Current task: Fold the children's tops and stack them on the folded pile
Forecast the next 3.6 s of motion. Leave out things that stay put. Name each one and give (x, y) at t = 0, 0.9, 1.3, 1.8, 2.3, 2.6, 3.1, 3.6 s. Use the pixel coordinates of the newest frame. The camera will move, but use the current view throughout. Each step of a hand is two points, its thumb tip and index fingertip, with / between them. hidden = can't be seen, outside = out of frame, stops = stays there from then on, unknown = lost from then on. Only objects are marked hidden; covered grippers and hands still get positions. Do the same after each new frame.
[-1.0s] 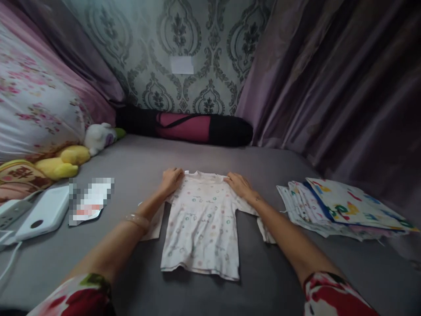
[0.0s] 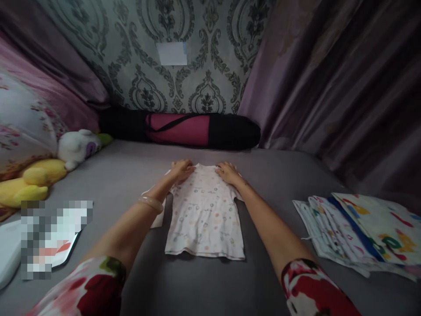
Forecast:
left hand: (193, 168)/(192, 167) (234, 177)/(236, 178) (233, 178)/(237, 176) (243, 189)/(238, 177) (239, 190)/(237, 176) (244, 191)/(237, 176) (162, 184)/(156, 182) unknown
right hand: (217, 170)/(217, 167) (260, 217)/(265, 213) (284, 191)/(274, 188) (283, 203)/(278, 204) (241, 187)/(243, 180) (263, 195)/(265, 187) (264, 193)/(266, 186) (209, 179)/(210, 173)

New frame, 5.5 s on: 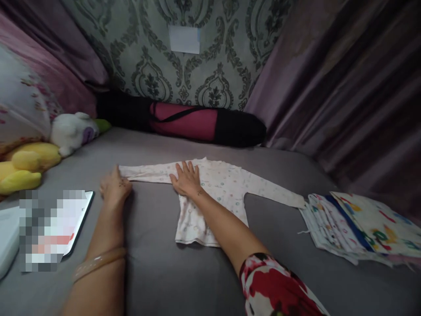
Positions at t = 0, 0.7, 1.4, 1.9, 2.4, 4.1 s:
left hand: (128, 179)/(122, 167) (131, 184)/(116, 182) (188, 238)/(182, 226) (182, 235)/(182, 221) (164, 239)/(171, 231) (181, 186)/(180, 187)
right hand: (170, 175)/(177, 165) (249, 210)/(244, 209) (248, 245)/(244, 234) (243, 247)/(242, 239) (253, 244)/(244, 237) (251, 237)/(251, 239)

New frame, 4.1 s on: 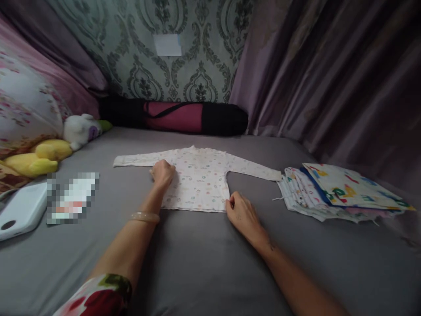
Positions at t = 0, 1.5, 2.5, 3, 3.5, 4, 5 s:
left hand: (171, 167)/(171, 168) (184, 168)/(185, 167) (233, 205)/(230, 187) (260, 256)/(260, 222) (234, 239)/(247, 234) (184, 197)/(183, 181) (161, 185)/(168, 177)
right hand: (229, 201)/(230, 203) (237, 180)/(236, 180) (237, 167)/(234, 168) (209, 160)/(216, 154) (211, 158)/(215, 153) unknown

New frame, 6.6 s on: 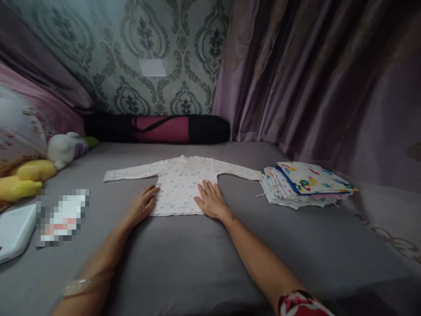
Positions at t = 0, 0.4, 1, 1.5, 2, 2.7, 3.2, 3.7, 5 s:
left hand: (153, 197)/(159, 189) (156, 197)/(159, 191) (157, 198)/(160, 192) (155, 198)/(159, 192) (154, 196)/(156, 194) (170, 186)/(168, 178) (178, 193)/(177, 182) (209, 177)/(212, 179) (221, 174)/(217, 160)
right hand: (195, 197)/(198, 185) (196, 203)/(196, 190) (195, 205)/(196, 191) (193, 207)/(196, 191) (199, 220)/(195, 211) (196, 189)/(198, 178) (198, 200)/(196, 186) (245, 160)/(247, 158) (249, 143)/(251, 145)

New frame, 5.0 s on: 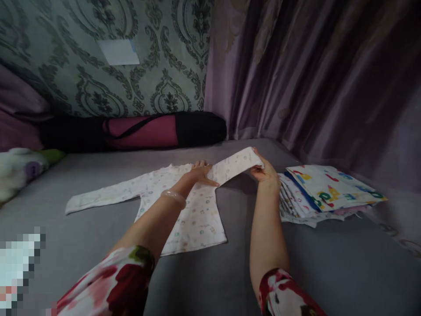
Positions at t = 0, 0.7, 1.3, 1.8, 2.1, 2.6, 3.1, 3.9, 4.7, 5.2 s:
left hand: (219, 187)/(213, 167) (213, 180)/(211, 172) (213, 177)/(208, 165) (175, 173)/(172, 172) (168, 170)/(168, 164) (168, 173)/(164, 167) (159, 174)/(160, 169) (185, 244)/(191, 223) (92, 194)/(81, 196) (87, 185)/(77, 186)
right hand: (252, 148)/(254, 149) (244, 143)/(248, 145) (214, 145)/(216, 144) (218, 149)/(210, 153) (217, 162)/(211, 161) (194, 175)/(202, 166) (193, 177)/(202, 166) (211, 238)/(204, 217) (151, 188)/(155, 177) (143, 181)/(150, 173)

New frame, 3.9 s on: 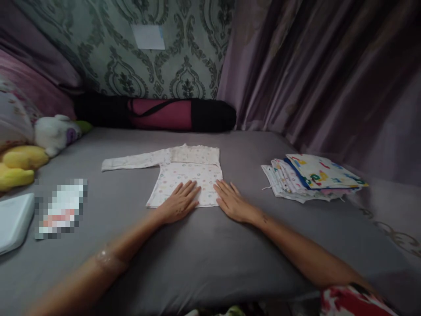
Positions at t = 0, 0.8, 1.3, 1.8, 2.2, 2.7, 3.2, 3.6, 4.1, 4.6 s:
left hand: (197, 203)/(202, 190) (121, 159)/(113, 159) (118, 151)/(112, 150) (127, 125)/(128, 127) (182, 123)/(180, 124) (171, 153)/(173, 147) (176, 154)/(174, 150) (189, 156)/(187, 149) (180, 156)/(174, 150) (183, 162)/(181, 153)
right hand: (218, 200)/(213, 186) (169, 160)/(172, 153) (162, 154)/(167, 149) (154, 160)/(166, 149) (205, 140)/(194, 146) (204, 152)/(203, 143) (213, 156)/(210, 144) (194, 155)/(194, 149) (205, 157)/(211, 150) (202, 165)/(204, 155)

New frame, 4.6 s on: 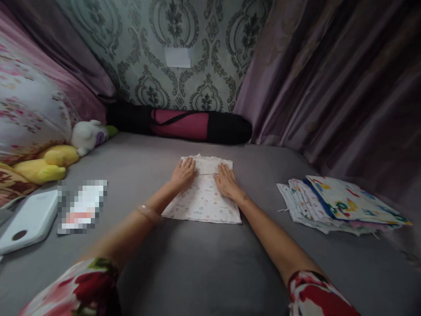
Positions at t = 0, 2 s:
left hand: (196, 173)/(195, 162) (171, 216)/(171, 220)
right hand: (214, 177)/(217, 167) (241, 223)/(230, 221)

